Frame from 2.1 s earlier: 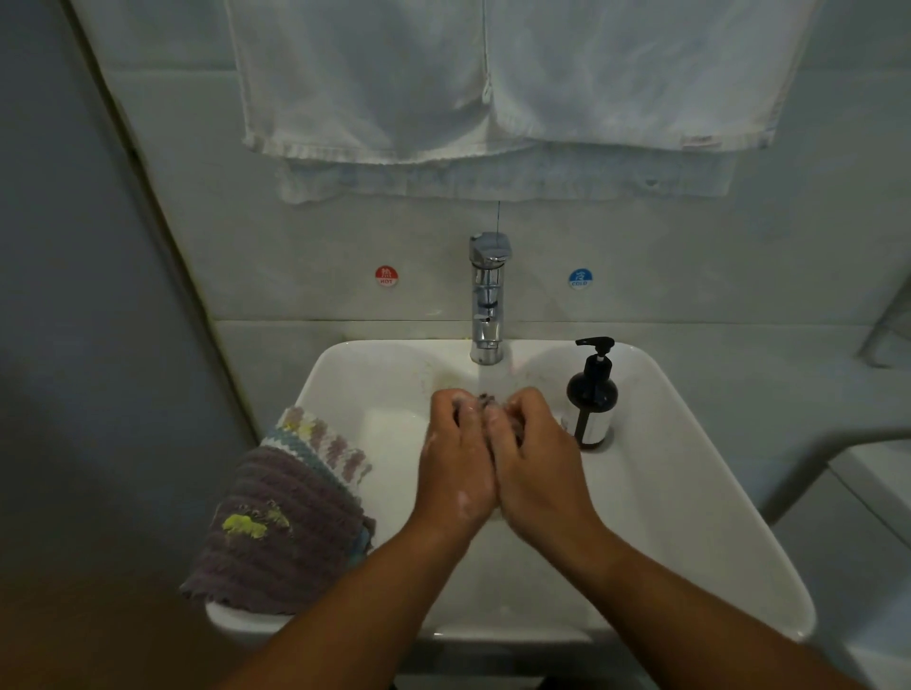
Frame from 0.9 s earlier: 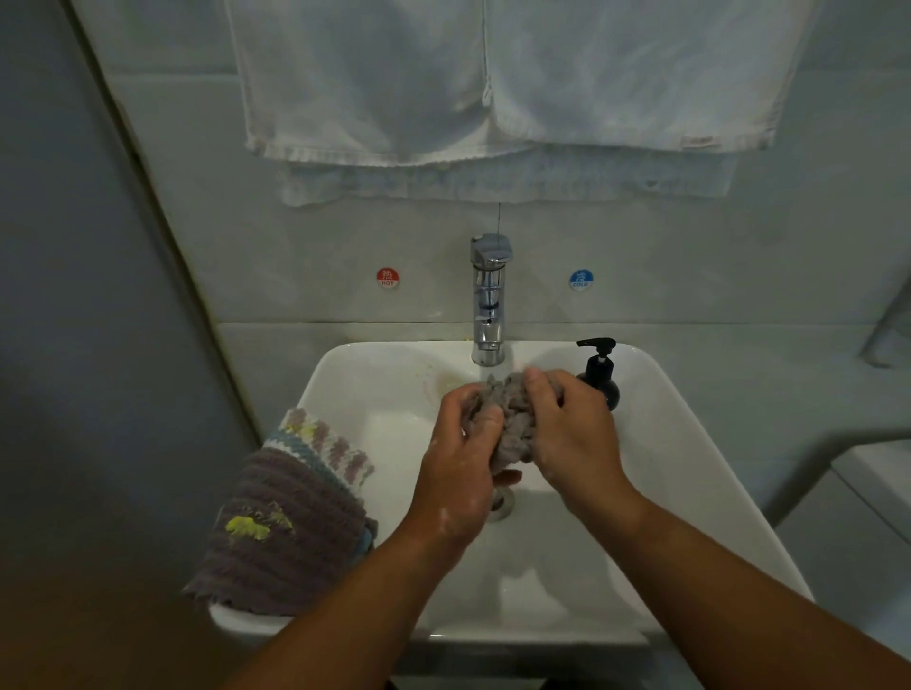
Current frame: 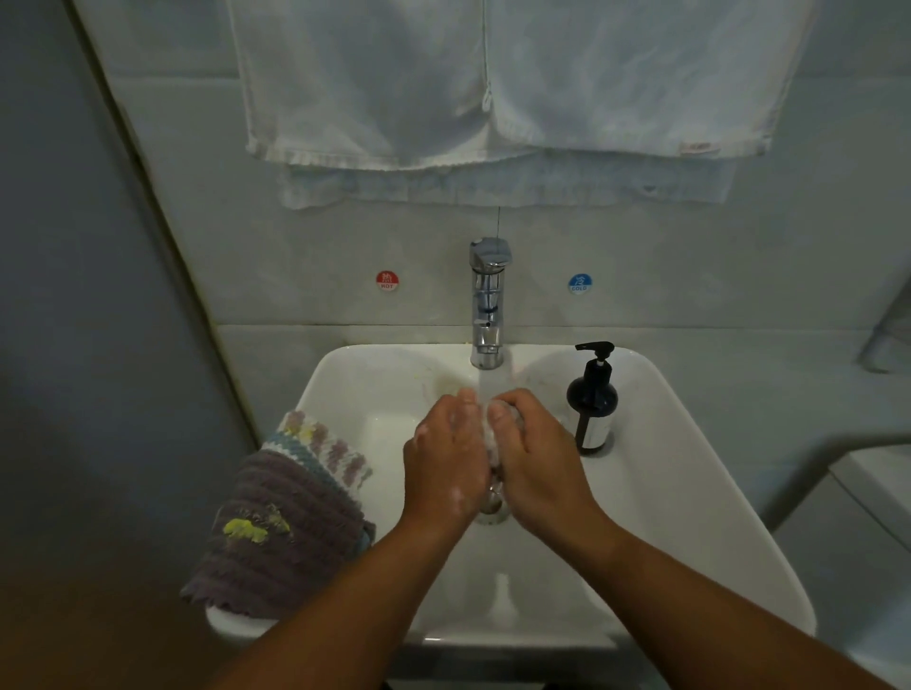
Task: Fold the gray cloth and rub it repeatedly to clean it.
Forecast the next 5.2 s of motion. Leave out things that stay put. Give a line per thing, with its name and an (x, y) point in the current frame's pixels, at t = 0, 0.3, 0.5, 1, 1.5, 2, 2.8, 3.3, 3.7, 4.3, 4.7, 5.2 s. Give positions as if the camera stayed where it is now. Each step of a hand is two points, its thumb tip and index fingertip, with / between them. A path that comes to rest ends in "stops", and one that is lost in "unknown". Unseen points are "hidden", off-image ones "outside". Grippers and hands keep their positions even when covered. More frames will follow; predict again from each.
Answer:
gray cloth: (492, 431) (487, 422) (497, 429) (499, 430) (512, 420) (485, 425) (487, 426) (503, 425) (490, 431) (513, 429) (504, 426) (484, 430)
left hand: (457, 383)/(476, 408) (469, 390)/(473, 398) (468, 388)/(481, 404) (475, 387)/(488, 409) (490, 397)/(493, 393) (472, 386)/(475, 388) (472, 399)/(476, 402) (499, 409)/(498, 401) (476, 410)/(480, 399) (502, 428)/(507, 413) (496, 418)/(502, 404) (465, 408)/(468, 394)
right hand: (497, 399)/(483, 408) (494, 391)/(477, 395) (504, 389)/(493, 404) (502, 389)/(494, 404) (528, 373)/(520, 377) (503, 401)/(492, 417) (496, 401)/(488, 408) (518, 395)/(504, 407) (505, 416)/(495, 431) (527, 392)/(512, 406) (518, 404)/(507, 423) (491, 421)/(485, 432)

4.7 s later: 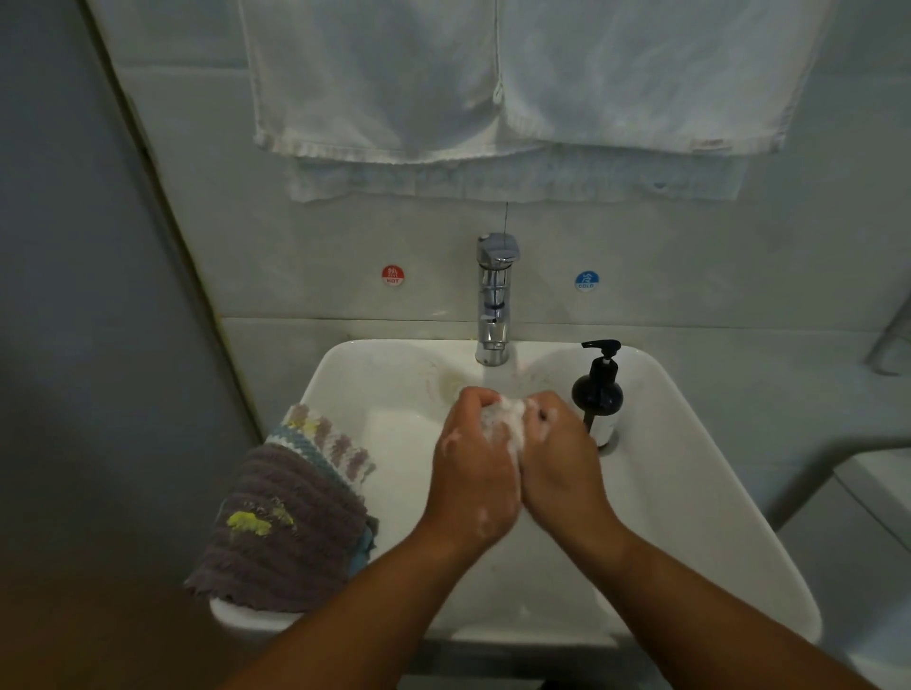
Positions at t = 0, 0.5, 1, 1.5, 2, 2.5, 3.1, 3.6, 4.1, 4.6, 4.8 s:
gray cloth: (510, 423) (489, 427) (518, 420) (518, 422) (497, 427) (527, 423) (495, 419) (525, 426) (510, 446) (496, 420) (517, 418)
left hand: (501, 415)/(507, 400) (470, 404)/(473, 390) (505, 412)/(510, 408) (514, 408)/(516, 405) (498, 408)/(490, 398) (530, 423)/(535, 430) (494, 399)/(488, 394) (523, 423)/(528, 429) (490, 413)/(501, 406) (479, 394)/(475, 386) (507, 402)/(515, 404)
right hand: (524, 401)/(513, 420) (497, 418)/(491, 429) (532, 388)/(520, 393) (536, 401)/(519, 418) (505, 423)/(499, 441) (544, 392)/(534, 409) (500, 422)/(494, 433) (544, 397)/(530, 407) (521, 403)/(517, 390) (499, 405)/(494, 405) (537, 383)/(521, 401)

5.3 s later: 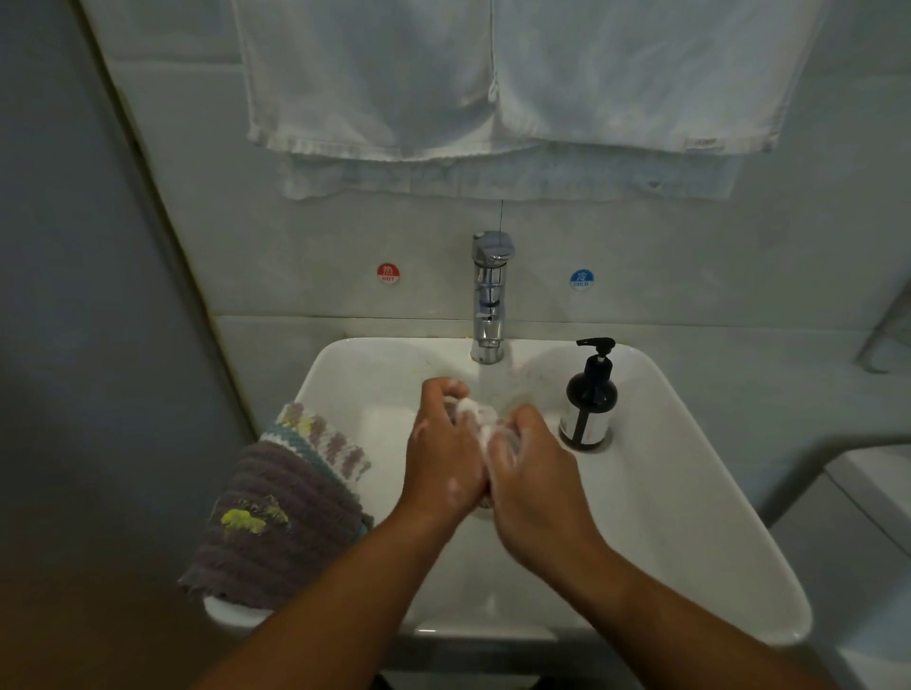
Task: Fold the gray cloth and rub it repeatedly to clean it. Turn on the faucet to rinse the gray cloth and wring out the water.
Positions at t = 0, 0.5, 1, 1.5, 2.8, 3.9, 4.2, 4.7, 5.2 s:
gray cloth: (484, 425) (507, 415) (510, 414) (480, 411) (493, 416) (476, 400) (490, 406) (477, 395) (488, 403)
left hand: (461, 398)/(470, 388) (497, 399)/(508, 407) (499, 400)/(509, 394) (458, 375)/(472, 366) (469, 389)/(484, 372) (467, 374)/(472, 369) (483, 385)/(488, 384) (466, 381)/(471, 382) (483, 389)/(487, 386)
right hand: (490, 425)/(484, 441) (519, 386)/(513, 398) (532, 383)/(518, 393) (499, 275)/(516, 243) (491, 232)/(497, 218) (482, 367)/(473, 379) (495, 371)/(490, 383) (471, 392)/(470, 397) (497, 370)/(488, 385)

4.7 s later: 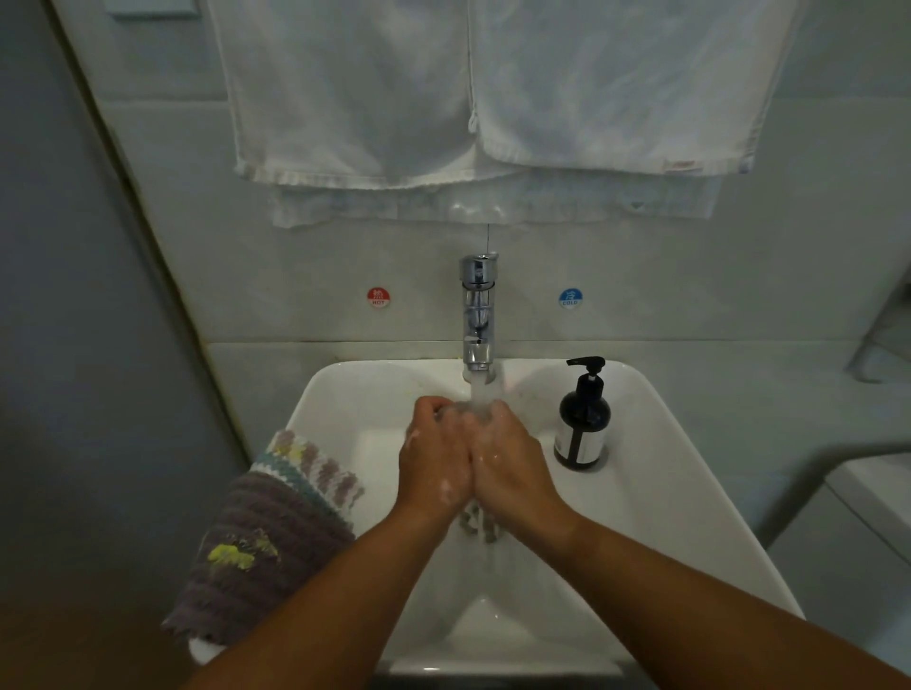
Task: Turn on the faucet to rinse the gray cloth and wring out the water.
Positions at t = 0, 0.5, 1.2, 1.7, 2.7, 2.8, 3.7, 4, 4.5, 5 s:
gray cloth: (468, 418) (480, 427) (475, 467) (475, 453) (478, 466) (480, 469) (467, 468) (480, 468) (519, 461) (484, 470)
left hand: (457, 404)/(462, 405) (474, 413)/(478, 410) (456, 433)/(461, 423) (445, 420)/(447, 408) (455, 429)/(459, 446) (450, 423)/(450, 429) (433, 422)/(410, 445) (453, 444)/(431, 439) (469, 450)/(470, 456) (464, 430)/(480, 418)
right hand: (462, 415)/(462, 420) (487, 393)/(479, 408) (458, 444)/(467, 411) (468, 401)/(464, 397) (470, 426)/(465, 426) (465, 432)/(463, 408) (475, 449)/(480, 450) (502, 437)/(504, 440) (562, 408)/(555, 417) (467, 427)/(481, 419)

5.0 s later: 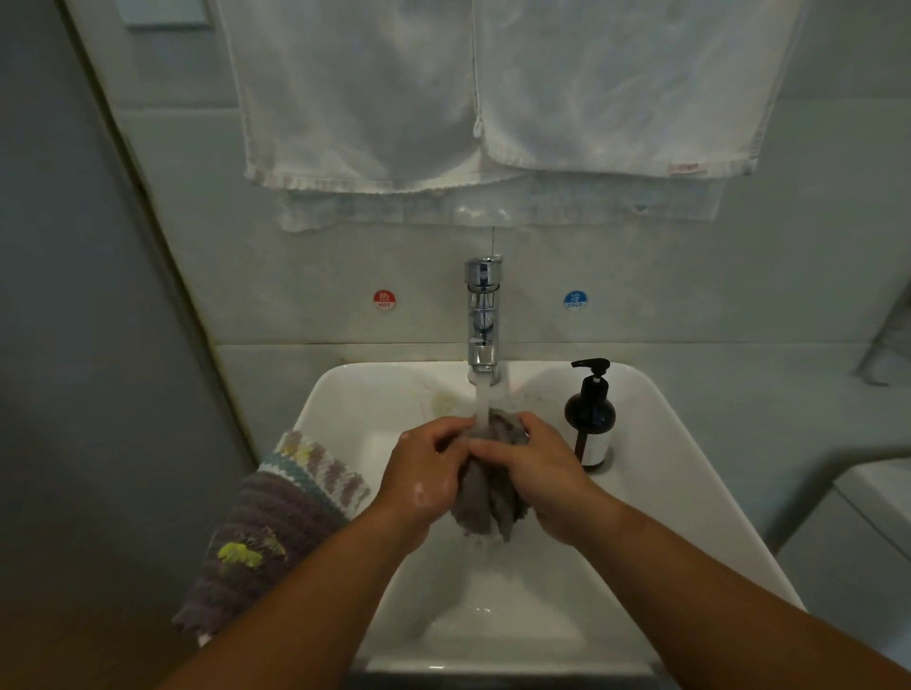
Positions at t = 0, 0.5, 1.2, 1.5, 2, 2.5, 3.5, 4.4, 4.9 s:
gray cloth: (488, 471) (484, 457) (484, 472) (481, 467) (480, 462) (484, 442) (477, 437) (496, 446) (484, 443)
left hand: (469, 432)/(485, 419) (462, 416)/(476, 410) (443, 406)/(456, 416) (450, 426)/(451, 422) (456, 434)/(453, 412) (463, 418)/(468, 411) (461, 404)/(471, 417) (474, 432)/(480, 432) (472, 441)/(476, 456)
right hand: (472, 428)/(485, 420) (483, 400)/(471, 413) (475, 424)/(473, 436) (488, 431)/(479, 428) (474, 447)/(472, 450) (491, 407)/(477, 398) (477, 404)/(468, 417) (502, 433)/(497, 400) (479, 422)/(464, 449)

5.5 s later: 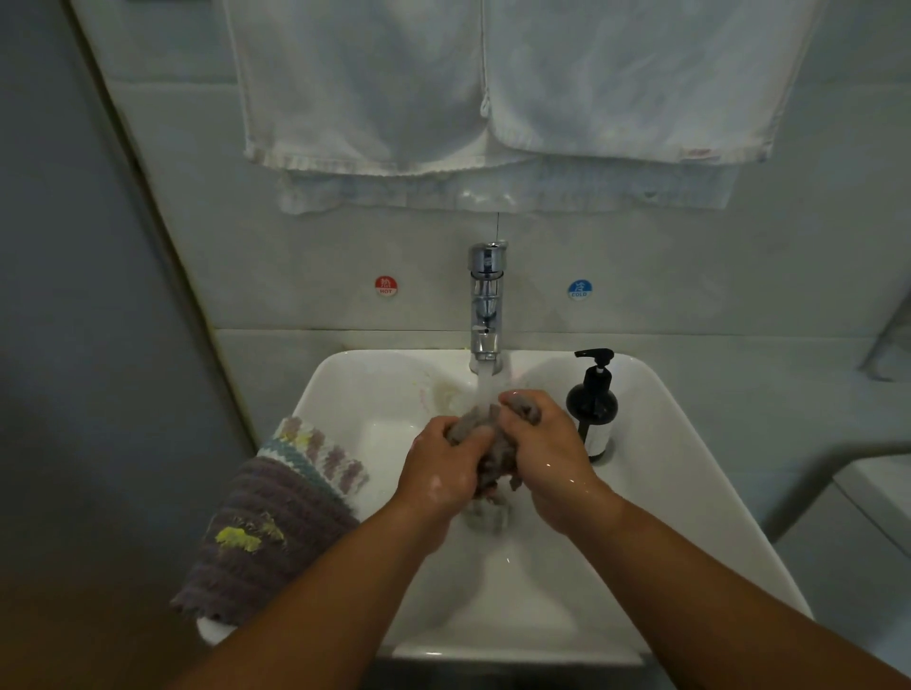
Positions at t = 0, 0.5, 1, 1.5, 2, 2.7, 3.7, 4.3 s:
gray cloth: (495, 441) (488, 443) hidden hidden hidden (502, 427) (491, 423) (468, 424)
left hand: (485, 424)/(482, 423) (467, 401)/(471, 404) (482, 418)/(476, 423) (457, 404)/(471, 419) (469, 400)/(470, 409) (488, 402)/(486, 412) (461, 401)/(475, 400) (459, 399)/(458, 398)
right hand: (505, 408)/(500, 394) (476, 410)/(468, 417) (478, 399)/(466, 436) (486, 387)/(472, 413) (477, 379)/(465, 409) (522, 361)/(507, 391) (495, 375)/(496, 386) (487, 389)/(476, 392)

